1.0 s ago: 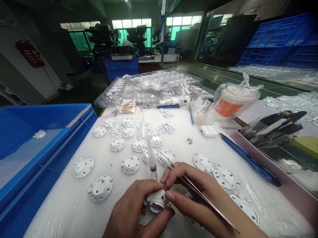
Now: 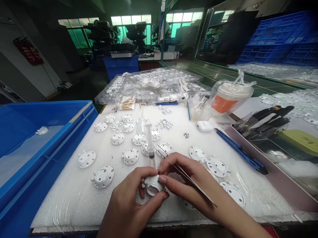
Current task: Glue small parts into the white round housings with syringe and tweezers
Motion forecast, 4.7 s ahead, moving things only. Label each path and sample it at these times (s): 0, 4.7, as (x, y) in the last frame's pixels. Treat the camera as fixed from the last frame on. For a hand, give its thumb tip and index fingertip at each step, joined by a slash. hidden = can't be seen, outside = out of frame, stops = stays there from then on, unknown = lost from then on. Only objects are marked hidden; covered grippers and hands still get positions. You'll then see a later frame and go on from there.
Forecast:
metal tweezers: (186, 177) (181, 203)
white round housing: (154, 184) outside
white round housing: (86, 159) (79, 162)
left hand: (160, 188)/(157, 174) (88, 163)/(80, 148)
right hand: (160, 179)/(161, 175) (149, 187)/(167, 207)

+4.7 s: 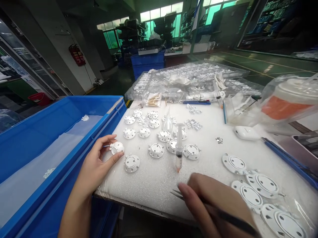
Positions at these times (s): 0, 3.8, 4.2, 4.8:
metal tweezers: (214, 211) (197, 221) stops
glue syringe with orange tip: (179, 147) hidden hidden (254, 181)
white round housing: (117, 148) (182, 172) stops
left hand: (122, 150)/(116, 137) (180, 178)/(187, 162) stops

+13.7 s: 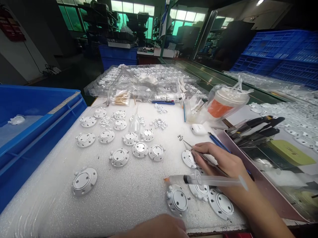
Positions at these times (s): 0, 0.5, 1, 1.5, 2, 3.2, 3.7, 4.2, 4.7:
metal tweezers: (206, 159) (189, 142) (176, 149) (175, 150) (174, 151) (175, 150) (179, 147) (178, 146) (182, 149)
white round housing: hidden (142, 167) (142, 171) (143, 172) (142, 172) (142, 173) (143, 172) (141, 172) (149, 166)
right hand: (197, 157)/(194, 153) (174, 147)/(178, 153) (165, 154)/(172, 158) (163, 155)/(167, 161) (164, 153)/(167, 158) (163, 151)/(168, 158) (167, 145)/(177, 154) (164, 147)/(165, 149) (160, 163)/(161, 151)

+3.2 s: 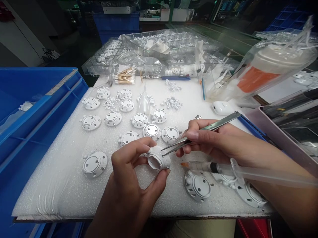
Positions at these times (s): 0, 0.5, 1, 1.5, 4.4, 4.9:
metal tweezers: (201, 132) (209, 128) (208, 127) (218, 131) (216, 136) (213, 135)
white round housing: (158, 159) (159, 158) (157, 158) (167, 152) (189, 168) (187, 168)
left hand: (160, 169)/(147, 150) (159, 169)/(146, 150) (161, 169)/(144, 148) (165, 161)/(161, 142) unknown
right hand: (185, 134)/(190, 142) (192, 126)/(204, 137) (187, 128)/(188, 132) (184, 149)/(184, 134) (199, 164)/(193, 145) (200, 165)/(193, 146)

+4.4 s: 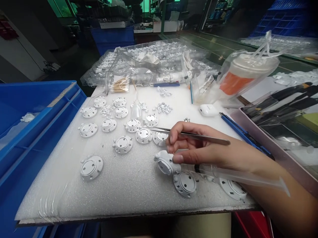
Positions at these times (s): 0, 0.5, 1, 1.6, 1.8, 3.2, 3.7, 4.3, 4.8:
metal tweezers: (191, 136) (189, 135) (194, 131) (190, 137) (192, 137) (205, 115) (207, 115) stops
glue syringe with orange tip: (231, 175) (231, 175) (231, 175) (231, 175) (231, 175) (231, 175) (231, 175) (225, 170) hidden
white round housing: (167, 163) (166, 164) (169, 161) (171, 167) (172, 169) (74, 146) stops
white round housing: (91, 167) (91, 167) (91, 167) (91, 167) (91, 167) (91, 167) (81, 167) (148, 165) (171, 161)
right hand: (176, 160)/(173, 145) (176, 161)/(173, 146) (178, 157)/(177, 137) (177, 165)/(176, 146) (177, 163)/(177, 145) (192, 101)/(209, 118) unknown

